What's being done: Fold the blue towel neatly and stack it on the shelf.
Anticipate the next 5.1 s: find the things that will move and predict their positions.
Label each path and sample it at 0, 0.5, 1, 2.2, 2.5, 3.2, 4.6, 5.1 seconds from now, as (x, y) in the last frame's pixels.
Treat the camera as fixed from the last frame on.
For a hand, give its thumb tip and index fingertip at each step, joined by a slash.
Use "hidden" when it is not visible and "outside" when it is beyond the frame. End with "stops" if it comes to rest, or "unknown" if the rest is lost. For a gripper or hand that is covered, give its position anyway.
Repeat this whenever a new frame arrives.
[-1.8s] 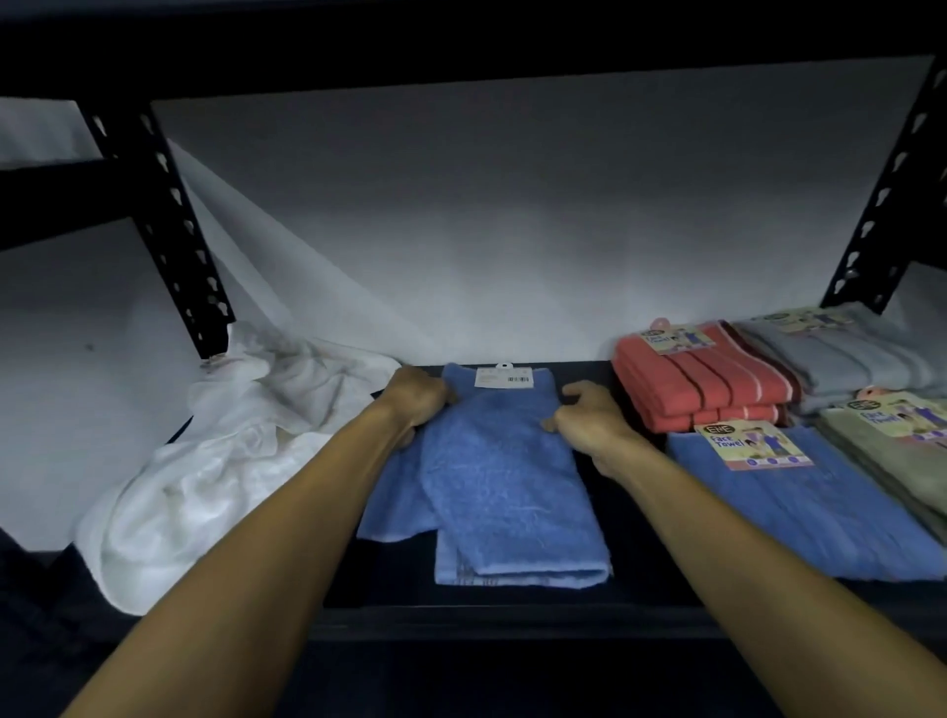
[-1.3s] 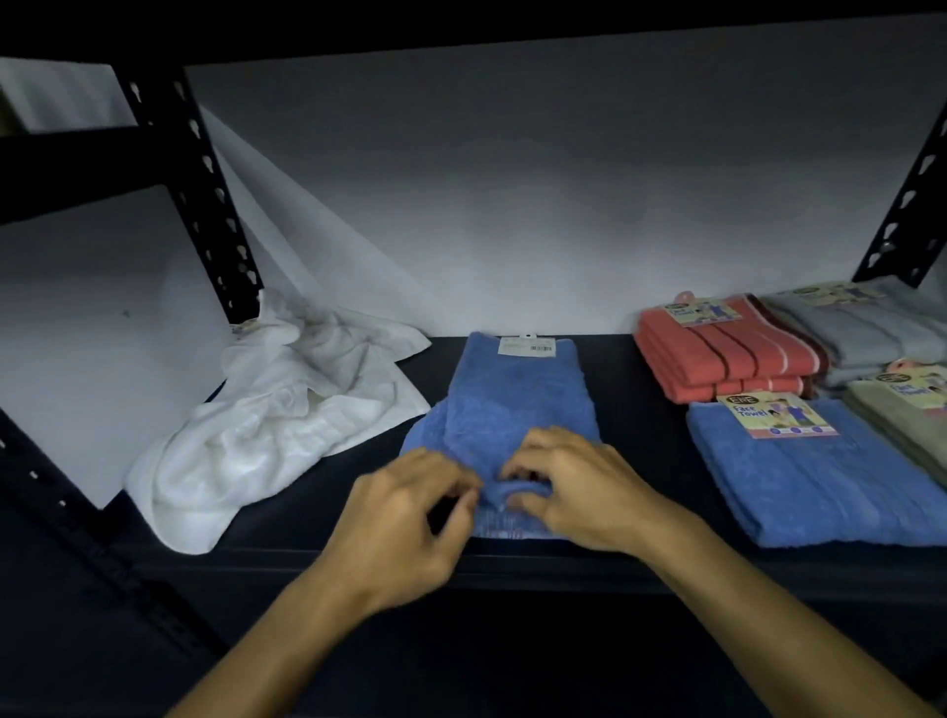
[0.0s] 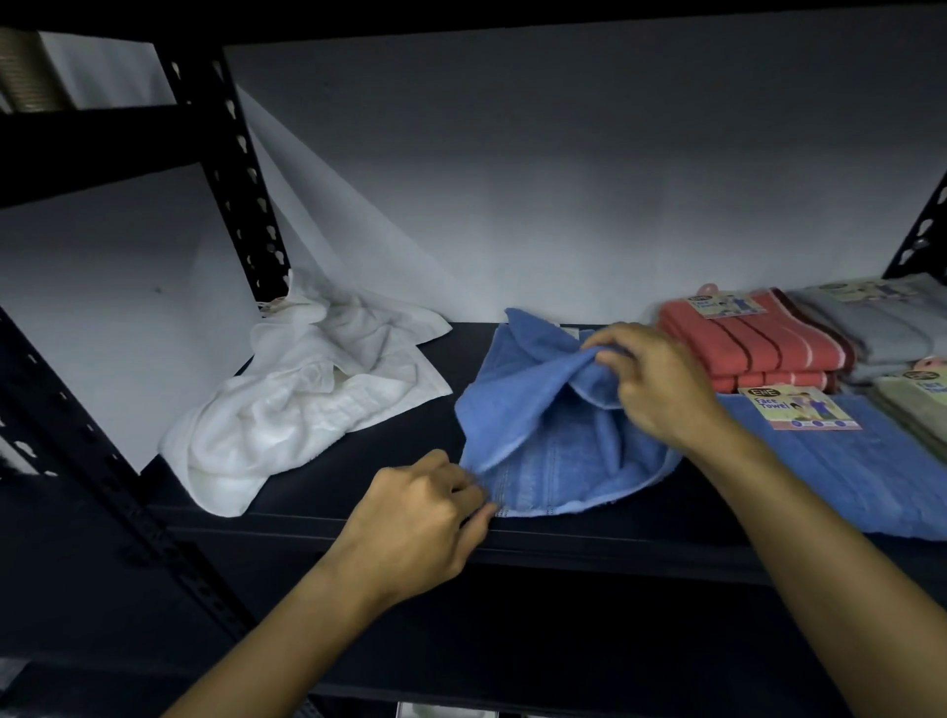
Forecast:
blue face towel: (555, 415) (558, 405) (559, 418) (573, 419) (572, 420) (570, 422) (579, 426) (586, 428)
left hand: (493, 500)/(476, 509) (479, 474)/(485, 455) (482, 471)/(490, 425) (483, 454)/(486, 407) (479, 454)/(482, 409) (468, 451)/(478, 408) (550, 478)/(542, 440) (551, 479)/(543, 443)
right hand: (601, 353)/(579, 351) (572, 487)/(544, 470) (616, 355)/(603, 357) (541, 542)/(508, 505) (520, 526)/(493, 498) (518, 555)/(484, 513) (709, 412)/(684, 401) (767, 483)/(745, 478)

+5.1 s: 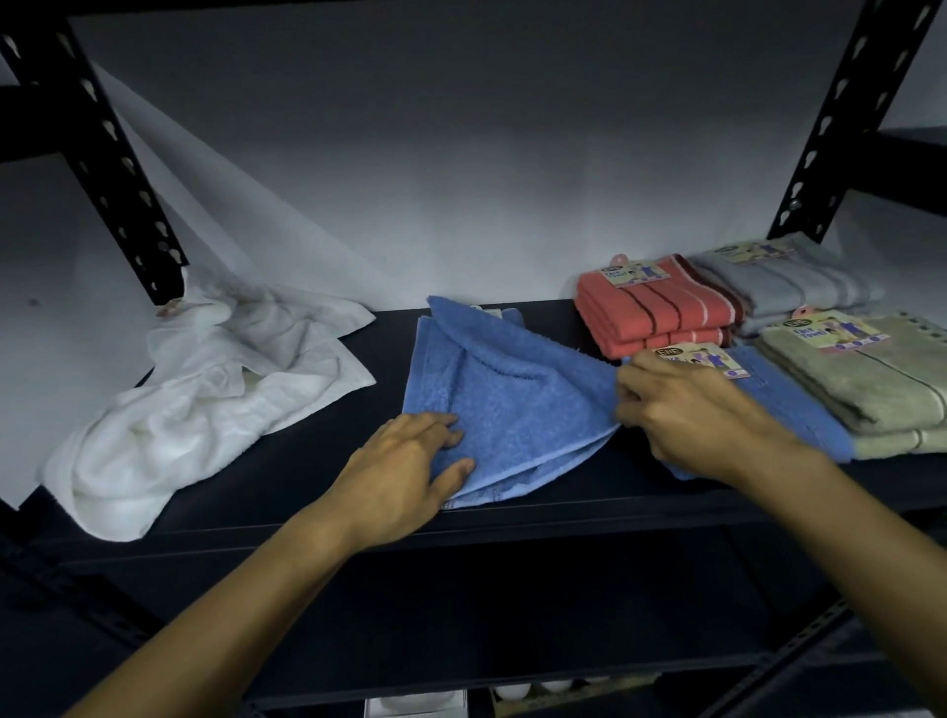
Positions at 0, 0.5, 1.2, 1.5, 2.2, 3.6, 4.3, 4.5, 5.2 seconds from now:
blue face towel: (506, 403) (510, 401) (505, 396) (508, 399) (502, 400) (500, 396) (465, 402) stops
left hand: (473, 456)/(467, 422) (475, 457)/(467, 421) (475, 452)/(465, 412) (473, 460)/(466, 419) (470, 461)/(463, 425) (469, 459)/(459, 418) (405, 520)/(398, 490) (400, 523)/(395, 497) (363, 504)/(386, 480)
right hand: (673, 435)/(652, 432) (594, 380)/(619, 379) (594, 328)/(575, 298) (634, 376)/(626, 335) (594, 448)/(567, 459) (546, 297)/(554, 302) (427, 466)/(412, 460) (410, 493)/(397, 485) (399, 517)/(383, 489)

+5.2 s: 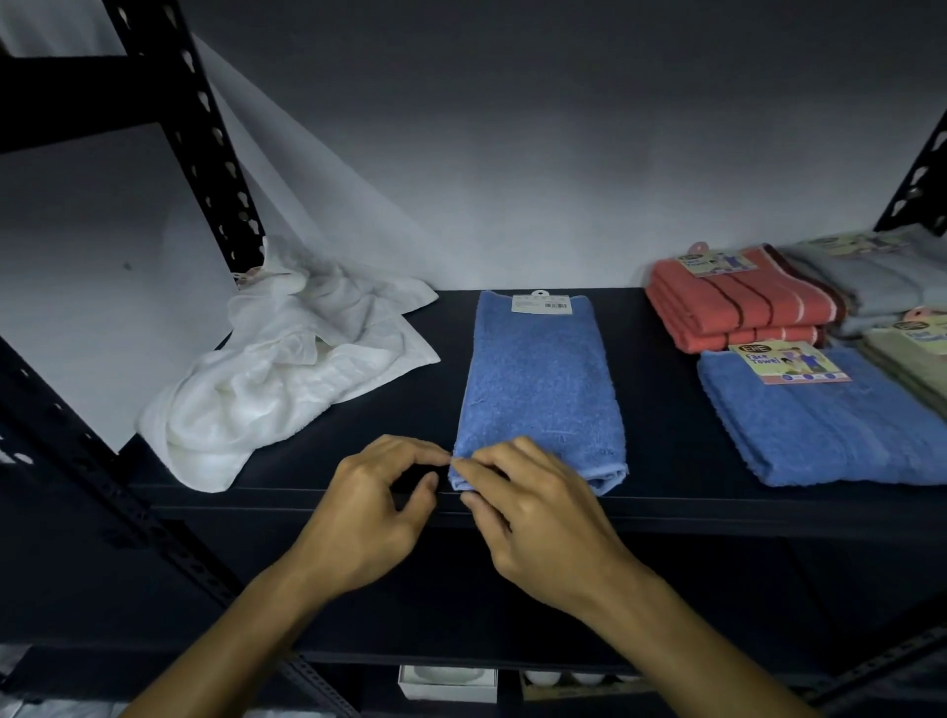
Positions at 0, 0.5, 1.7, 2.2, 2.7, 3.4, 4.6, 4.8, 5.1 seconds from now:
blue face towel: (540, 388) (550, 390) (552, 394) (542, 414) (544, 345) (534, 360) (542, 408) (537, 415) (536, 416)
left hand: (435, 479)/(456, 458) (545, 430)/(543, 397) (534, 494)/(518, 408) (474, 510)/(508, 471) (490, 292)/(487, 306) (501, 331)/(492, 336) (465, 385)/(494, 357) (506, 389)/(507, 345) (500, 390)/(505, 350)
right hand: (470, 496)/(455, 466) (602, 497)/(624, 467) (598, 531)/(612, 443) (635, 517)/(587, 463) (590, 301)/(589, 308) (563, 322)/(576, 331) (610, 391)/(577, 387) (550, 381)/(538, 347) (550, 386)/(537, 352)

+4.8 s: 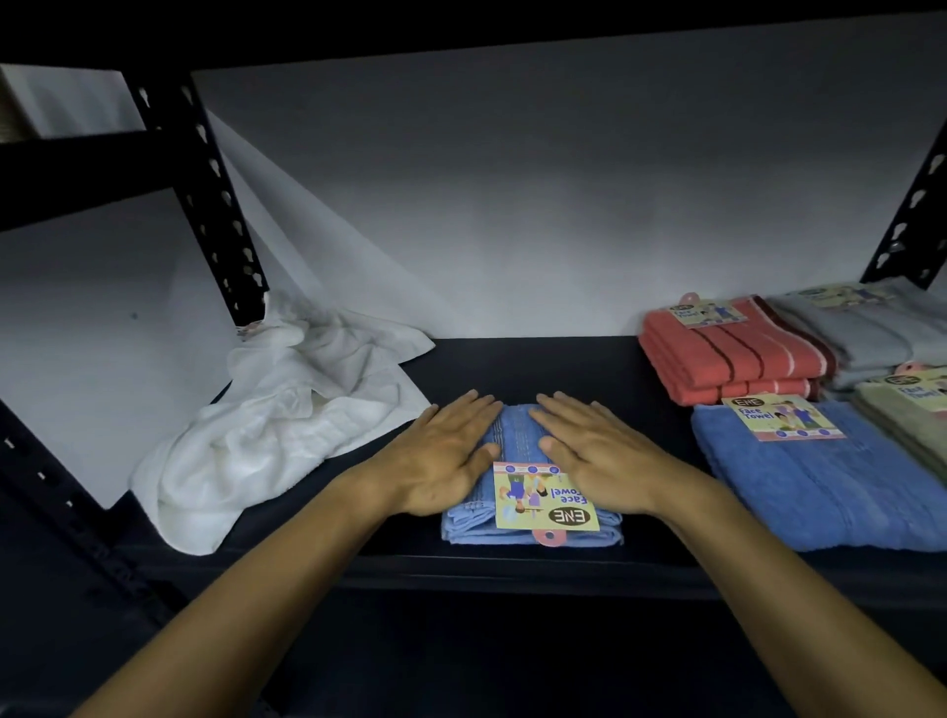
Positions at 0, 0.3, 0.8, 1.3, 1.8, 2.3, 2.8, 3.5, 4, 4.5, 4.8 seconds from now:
blue face towel: (530, 471) (528, 470) (533, 457) (541, 470) (556, 465) (560, 471) (567, 476) (733, 409) (885, 461) (924, 475) (885, 469)
left hand: (498, 445)/(500, 399) (492, 446)/(498, 402) (473, 448)/(494, 419) (539, 512)/(529, 485) (464, 480)/(500, 429) (553, 523)/(518, 488) (516, 437)/(478, 454) (642, 374)/(592, 356) (771, 409)/(708, 389) (855, 450)/(817, 373) (826, 484)/(777, 416)
right hand: (541, 438)/(530, 401) (542, 441)/(529, 405) (491, 541)/(495, 503) (621, 482)/(582, 451) (497, 550)/(503, 504) (630, 539)/(592, 480) (585, 444)/(634, 458) (759, 365)/(765, 362) (904, 407)/(913, 423) (904, 421)/(855, 385) (866, 457)/(836, 406)

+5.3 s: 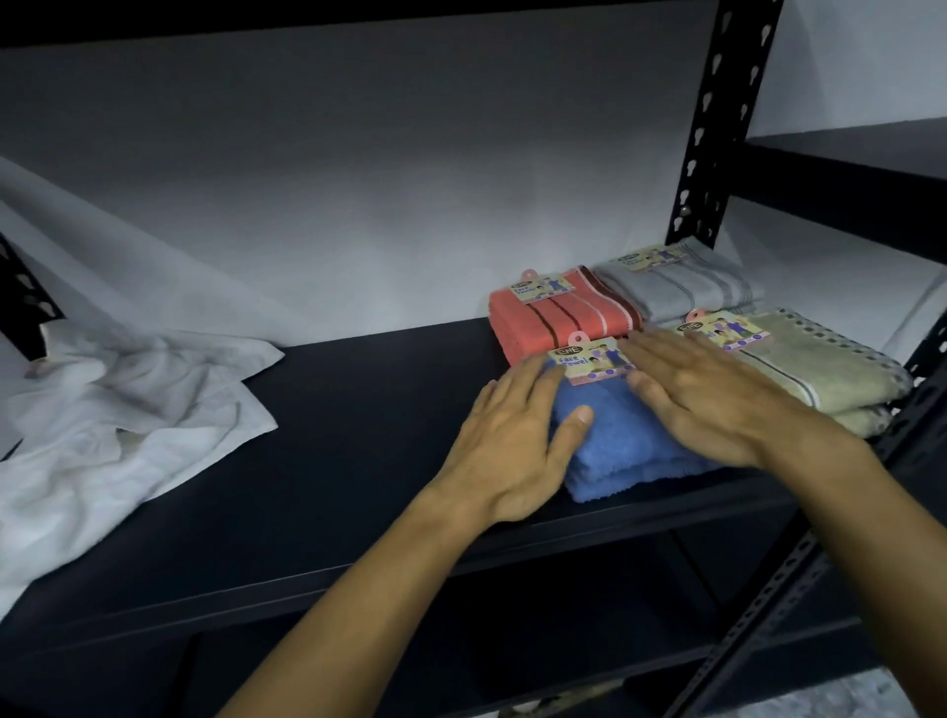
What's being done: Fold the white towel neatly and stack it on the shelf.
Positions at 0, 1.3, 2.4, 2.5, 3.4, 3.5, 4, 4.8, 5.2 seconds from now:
blue face towel: (614, 415) hidden (632, 395) stops
white towel: (77, 477) (85, 432) (301, 419) (313, 416) (300, 459) (299, 455) (313, 398) (377, 424) (404, 477)
left hand: (580, 407)/(559, 358) outside (164, 379)/(143, 350) (178, 388)/(133, 348) (195, 304)/(190, 326) (191, 281)/(192, 307) (173, 137)/(136, 94) (277, 268)/(288, 285) (326, 385)/(318, 375)
right hand: (632, 364)/(618, 332) (34, 355)/(27, 360) (241, 404)/(242, 406) (266, 402)/(257, 405) (253, 348)/(245, 288) (263, 315)/(237, 235) (246, 180)/(250, 178) (348, 270)/(355, 276) (424, 392)/(426, 382)

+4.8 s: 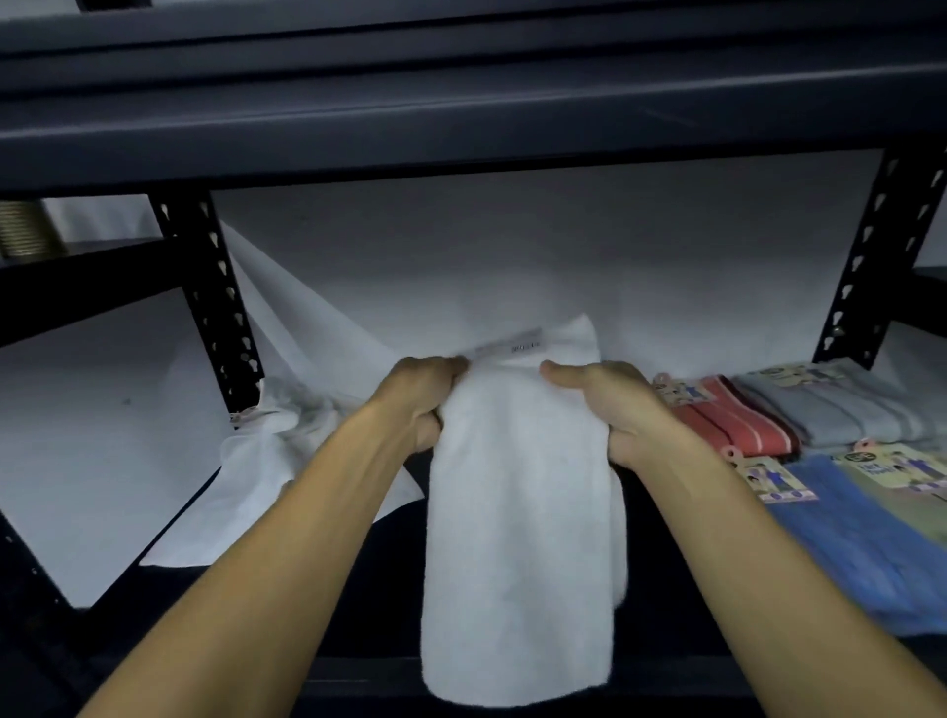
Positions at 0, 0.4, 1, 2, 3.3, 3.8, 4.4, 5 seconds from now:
white towel: (521, 511) (527, 567) (530, 558) (530, 569) (523, 565) (538, 545) (535, 522) (535, 545)
left hand: (471, 360)/(472, 374) (476, 464)/(463, 451) (500, 612)/(477, 568) (438, 692)/(444, 672) (480, 511)/(473, 474) (482, 494)/(478, 462) (505, 494)/(504, 461) (464, 665)/(489, 605)
right hand: (538, 371)/(538, 375) (569, 485)/(569, 475) outside/(569, 646) (658, 706)/(600, 686) (611, 534)/(605, 536) (558, 466)/(563, 439) (545, 500)/(545, 469) (625, 663)/(585, 603)

